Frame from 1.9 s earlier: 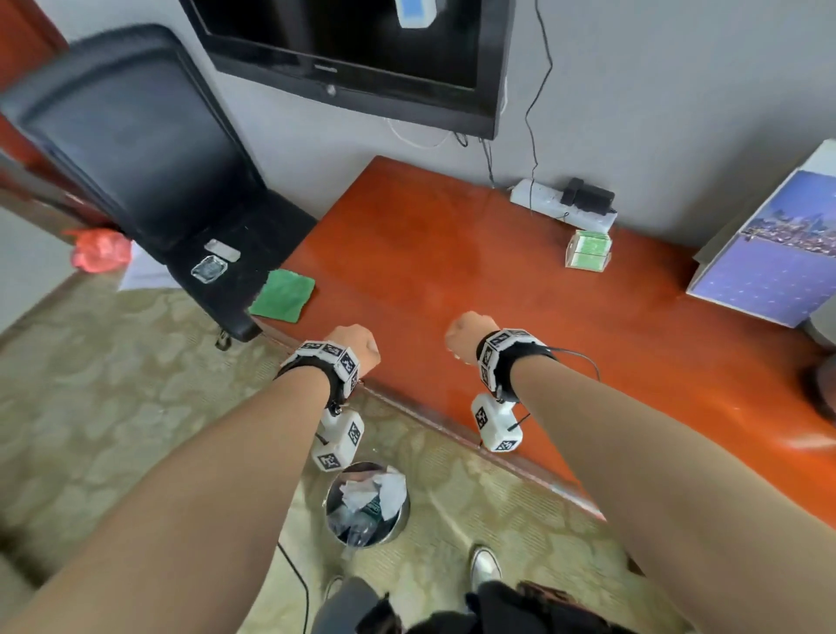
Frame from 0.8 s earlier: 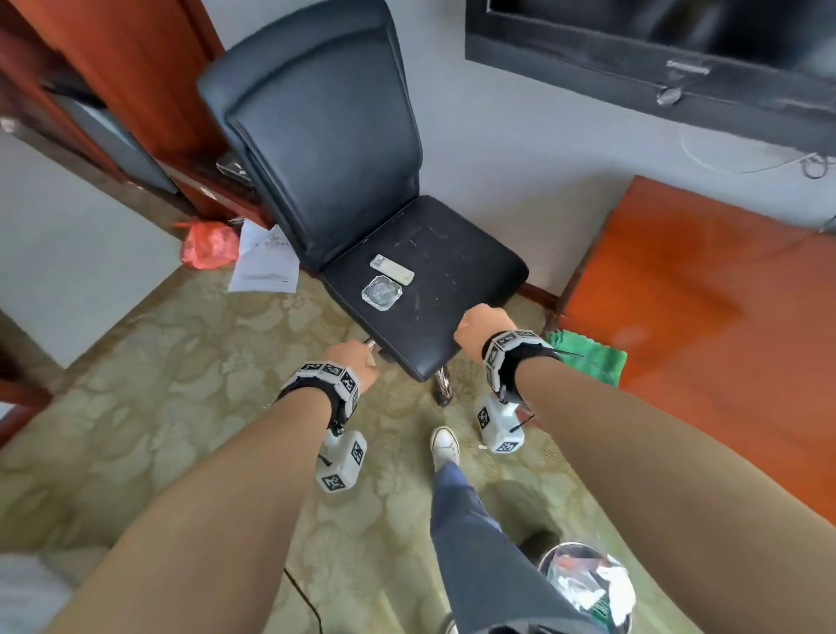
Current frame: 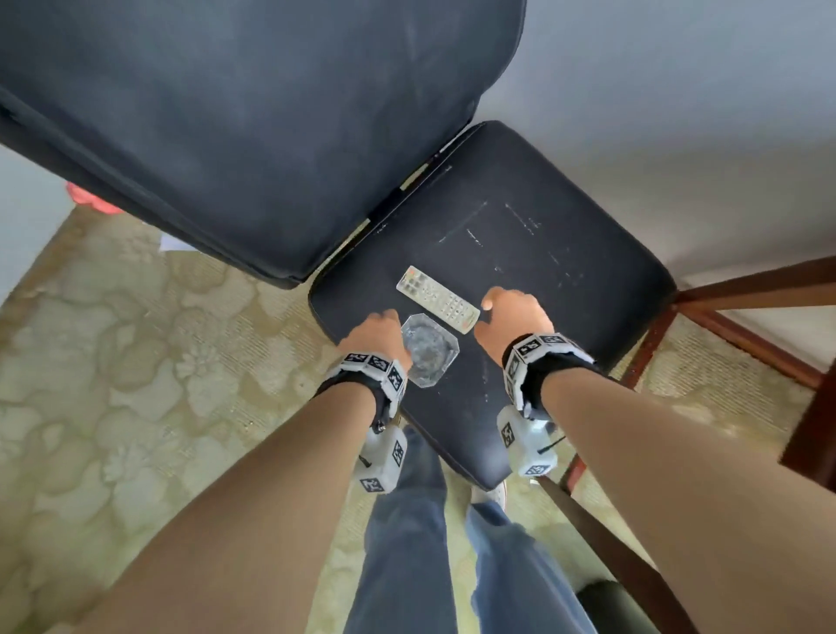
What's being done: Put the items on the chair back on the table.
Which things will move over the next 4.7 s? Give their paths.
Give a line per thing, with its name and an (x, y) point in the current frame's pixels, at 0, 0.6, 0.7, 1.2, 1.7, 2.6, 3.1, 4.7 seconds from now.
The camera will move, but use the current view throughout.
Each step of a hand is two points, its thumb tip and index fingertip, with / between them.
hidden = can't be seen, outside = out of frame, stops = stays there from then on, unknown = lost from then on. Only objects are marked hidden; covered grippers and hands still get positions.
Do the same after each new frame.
clear glass ashtray: (427, 349) (427, 356) (426, 358) (432, 355) outside hidden hidden outside
white remote control: (438, 299) (426, 294) (426, 294) (516, 296) outside hidden hidden hidden
left hand: (402, 347)/(392, 327) (405, 344)/(398, 331) (406, 344)/(396, 333) (414, 352)/(404, 353) outside unknown
right hand: (486, 325)/(489, 313) (439, 315)/(446, 287) (437, 314)/(446, 287) (500, 332)/(545, 307) outside unknown

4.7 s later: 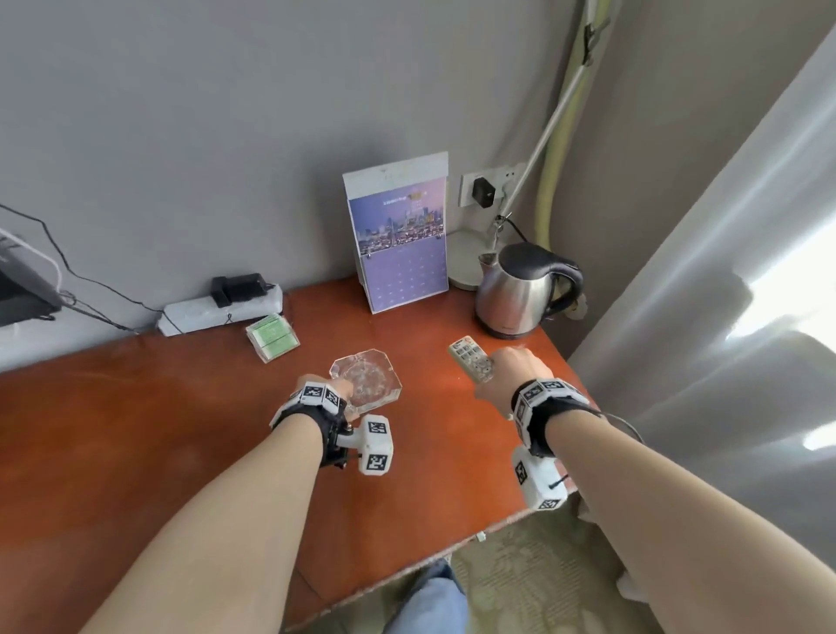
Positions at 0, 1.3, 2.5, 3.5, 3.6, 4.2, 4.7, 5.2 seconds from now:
clear glass ashtray: (366, 380) (344, 340) (335, 316) (333, 307) stops
white remote control: (473, 359) (404, 335) hidden (415, 338) (417, 341) (440, 278) (500, 200) (493, 220)
left hand: (351, 411)/(342, 406) (334, 355)/(334, 354) (330, 339)/(328, 343) (383, 358)/(394, 359) (401, 356)/(408, 361) (425, 273)/(430, 277) (475, 203)/(482, 207) (477, 216)/(477, 220)
right hand: (477, 390)/(493, 377) (416, 349)/(420, 332) (362, 317)/(353, 318) (429, 351)/(438, 335) (432, 365)/(443, 340) (457, 297)/(462, 281) (520, 211)/(514, 200) (510, 237)/(505, 218)

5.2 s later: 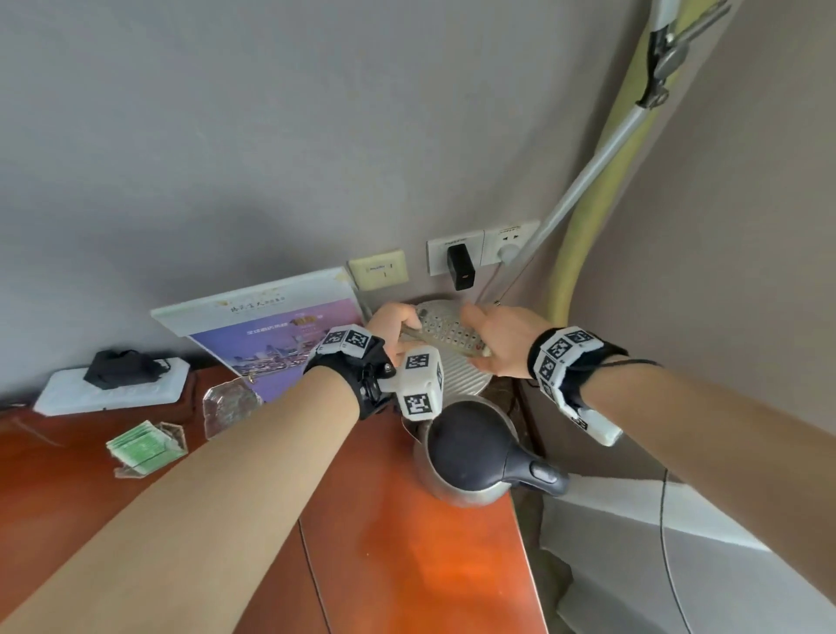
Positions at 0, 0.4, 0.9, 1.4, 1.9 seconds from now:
white remote control: (448, 332) (451, 352) (439, 354) (435, 344) (436, 347)
left hand: (418, 330)/(421, 332) (416, 334)/(416, 336) (422, 346)/(425, 344) (424, 343)/(424, 339) (430, 336)/(429, 333)
right hand: (472, 359)/(472, 325) (462, 374)/(463, 347) (465, 381)/(458, 352) (456, 375)/(454, 346) (454, 371)/(455, 348)

